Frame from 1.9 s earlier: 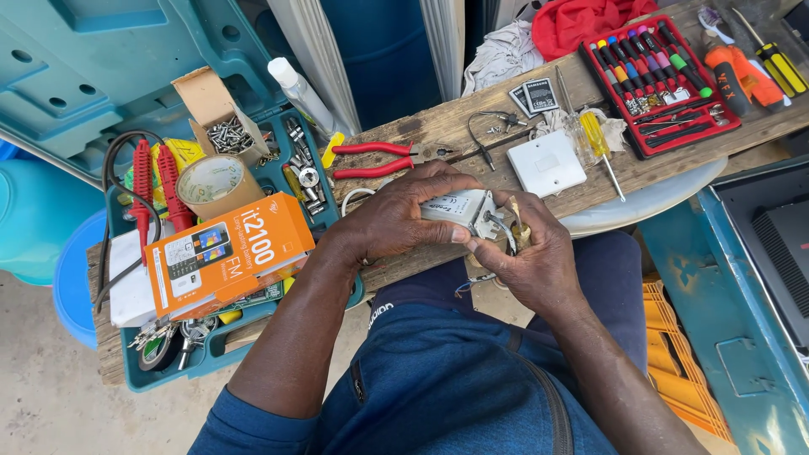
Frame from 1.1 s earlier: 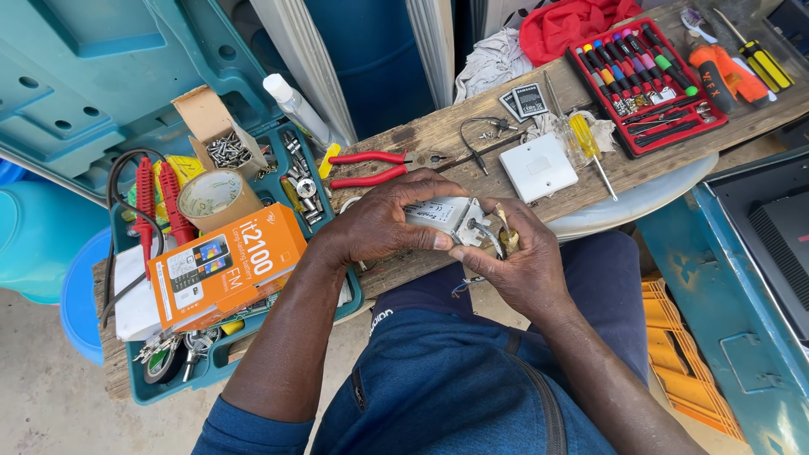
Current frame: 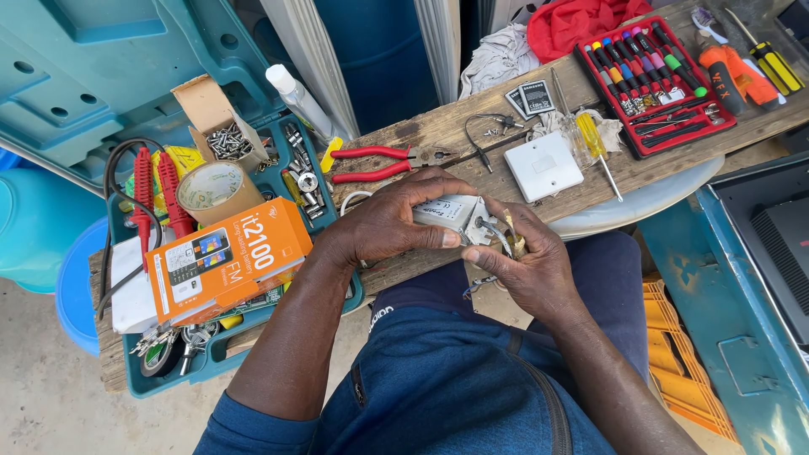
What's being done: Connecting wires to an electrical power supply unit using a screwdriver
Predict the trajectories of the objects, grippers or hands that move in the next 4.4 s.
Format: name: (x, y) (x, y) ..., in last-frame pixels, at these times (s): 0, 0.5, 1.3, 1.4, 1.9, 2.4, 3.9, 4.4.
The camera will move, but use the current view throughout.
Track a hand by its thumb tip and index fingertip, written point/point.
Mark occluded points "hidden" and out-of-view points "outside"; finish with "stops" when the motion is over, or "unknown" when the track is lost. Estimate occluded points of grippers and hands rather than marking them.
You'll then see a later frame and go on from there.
silver power supply unit with wires: (446, 214) (456, 204) (462, 207) (464, 207) (455, 198) (441, 170) (443, 201) (442, 203)
small tan-handled screwdriver: (514, 238) (535, 229) (536, 229) (536, 230) (558, 227) (575, 231) (475, 249) (475, 248)
left hand: (464, 240)/(479, 188) (494, 231)/(499, 187) (502, 224)/(502, 199) (501, 222)/(501, 195) (490, 219)/(492, 175) (474, 156)/(446, 95) (469, 182)/(437, 129) (461, 185)/(439, 131)
right hand: (466, 252)/(488, 200) (502, 240)/(508, 204) (500, 240)/(508, 211) (499, 244)/(512, 209) (542, 223)/(536, 204) (538, 215)/(550, 211) (435, 256)/(454, 219) (436, 255)/(457, 219)

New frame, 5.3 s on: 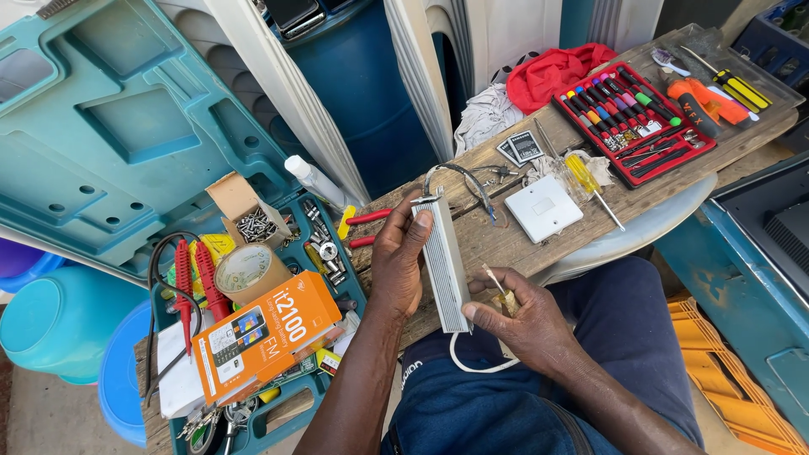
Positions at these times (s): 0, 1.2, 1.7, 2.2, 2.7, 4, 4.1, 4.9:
small tan-handled screwdriver: (504, 294) (505, 292) (496, 299) (498, 315) (531, 291) (565, 280) (571, 276) (477, 231)
left hand: (426, 218)/(420, 191) (391, 216)/(428, 203) (408, 210)/(438, 215) (407, 214)/(426, 227) (411, 209)/(414, 233) (427, 221)/(410, 209) (424, 223)/(408, 210) (400, 221)/(368, 228)
right hand: (466, 310)/(471, 280) (484, 293)/(467, 291) (476, 293)/(453, 301) (488, 302)/(467, 315) (514, 286)/(492, 285) (538, 285)/(530, 285) (542, 278)/(538, 278) (489, 241)/(475, 222)

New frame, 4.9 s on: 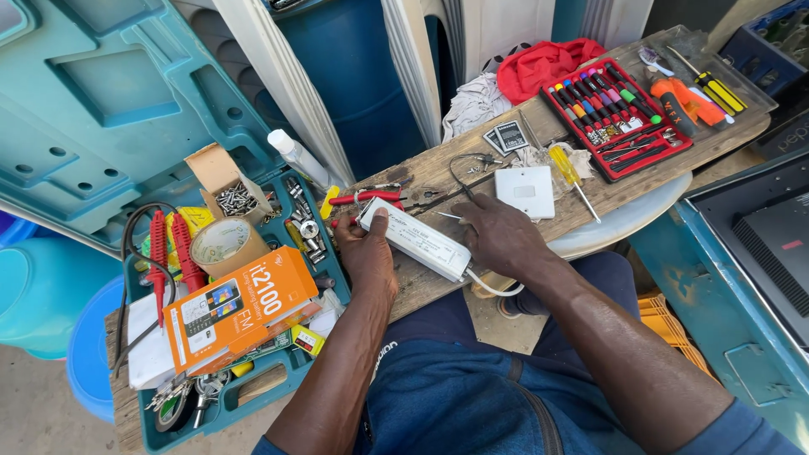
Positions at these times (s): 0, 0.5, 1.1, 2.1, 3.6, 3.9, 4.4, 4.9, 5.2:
silver power supply unit with wires: (416, 240) (415, 241) (415, 242) (425, 256) (442, 249) (440, 252) (434, 253) stops
small tan-handled screwdriver: (458, 219) (471, 229) stops
long yellow-handled screwdriver: (571, 176) (571, 176) (571, 176) (570, 180) (532, 284) (591, 274) (570, 273) stops
left hand: (381, 204)/(349, 211) (399, 264)/(359, 218) (443, 280)/(458, 238) (457, 283)/(457, 241) (479, 295)/(474, 279) (487, 285)/(491, 254) (492, 277)/(490, 255) stops
right hand: (468, 228)/(456, 209) (488, 226)/(478, 215) (566, 190)/(568, 174) (591, 223)/(596, 211) (526, 303)/(522, 281) (588, 276)/(575, 272) (575, 279)/(561, 273) (574, 277)/(560, 275) (568, 273)/(556, 283)

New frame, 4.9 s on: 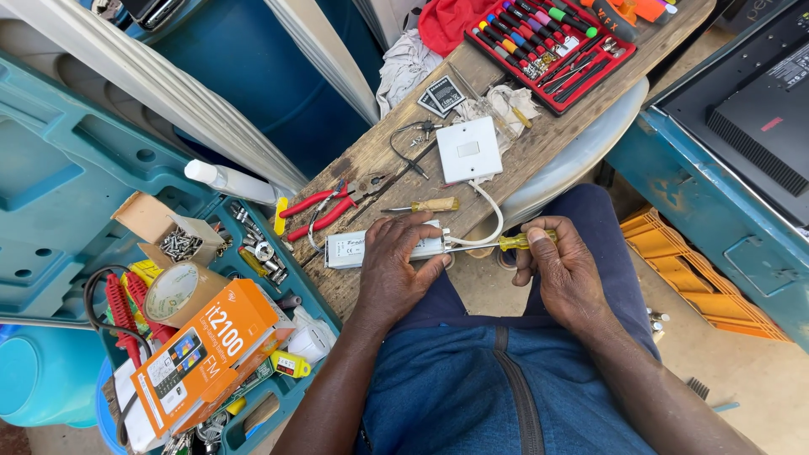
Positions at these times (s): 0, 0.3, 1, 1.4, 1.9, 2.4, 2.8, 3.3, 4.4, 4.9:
long yellow-handled screwdriver: (506, 244) (505, 246) (505, 250) (504, 248) (502, 245) (502, 247) (503, 246) (500, 248) (490, 235) (491, 238)
left hand: (451, 253)/(441, 233) (451, 253)/(441, 232) (448, 257)/(432, 216) (446, 253)/(427, 206) (447, 257)/(433, 238) (445, 254)/(435, 241) (446, 258)/(435, 241) (443, 253)/(434, 238) (434, 250)/(431, 238) (432, 252)/(432, 243)
right hand: (536, 231)/(524, 231) (527, 229)/(520, 242) (526, 234)/(516, 259) (508, 253)/(503, 240) (517, 234)/(507, 239) (521, 225)/(503, 241) (509, 250)/(504, 236) (507, 253)/(502, 241) (497, 240)/(491, 229) (499, 246)/(499, 222)

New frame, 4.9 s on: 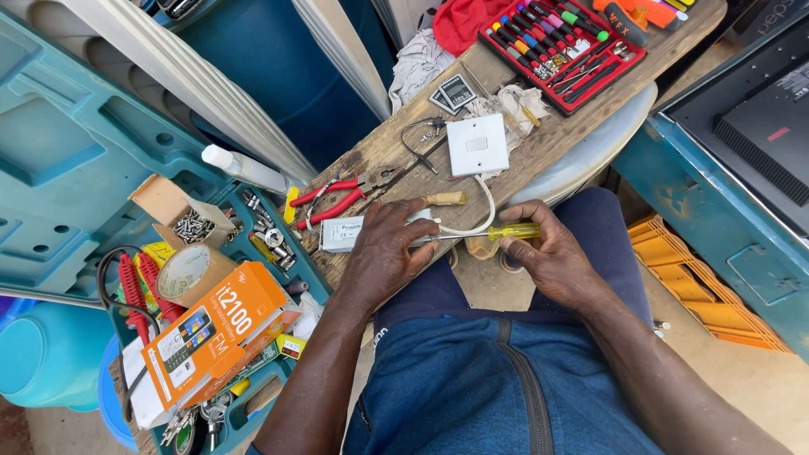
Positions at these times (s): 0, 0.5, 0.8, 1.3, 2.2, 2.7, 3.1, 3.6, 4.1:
long yellow-handled screwdriver: (496, 233) (507, 238) (518, 234) (519, 234) (551, 216) (503, 233) (500, 235) (496, 233) (495, 229)
left hand: (437, 244)/(437, 235) (435, 244)/(429, 244) (433, 229)/(430, 225) (421, 184)/(424, 181) (432, 249)/(422, 207) (438, 263)/(439, 221) stops
right hand: (503, 240)/(504, 217) (516, 241)/(517, 217) (531, 236)/(530, 223) (531, 235)/(531, 225) (561, 208)/(557, 210) (510, 234)/(502, 225) (507, 233)/(497, 227) (504, 232)/(495, 228) (494, 229)/(488, 231)

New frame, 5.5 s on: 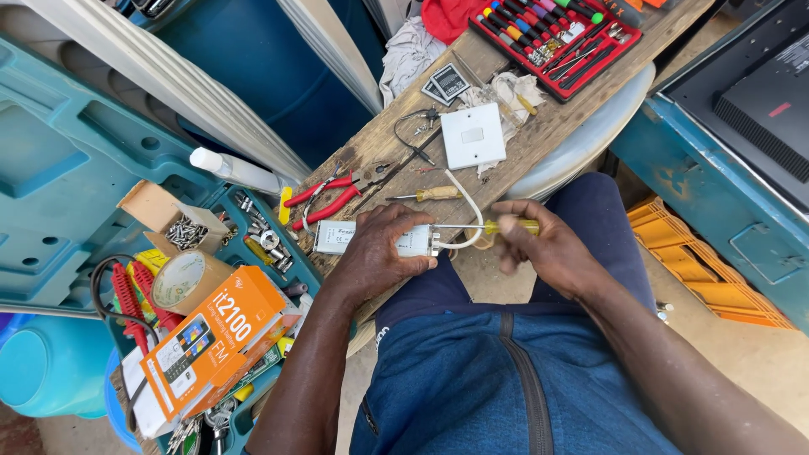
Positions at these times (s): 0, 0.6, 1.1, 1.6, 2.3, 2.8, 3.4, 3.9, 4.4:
long yellow-handled screwdriver: (493, 227) (493, 224) (493, 227) (490, 223) (489, 226) (490, 222) (512, 216) (512, 217) (525, 224)
left hand: (431, 261)/(433, 219) (434, 261)/(433, 219) (434, 263)/(435, 220) (428, 228)/(436, 225) (426, 223)/(434, 222) (426, 225)/(436, 221) (410, 192)/(421, 186) (412, 181)/(419, 172) (421, 231)/(430, 206)
right hand: (501, 223)/(491, 210) (512, 202)/(496, 214) (501, 216)/(496, 212) (494, 219)/(499, 201) (497, 220)/(495, 202) (502, 227)/(499, 194) (522, 225)/(530, 200) (524, 225)/(531, 206) (550, 208)/(536, 215)

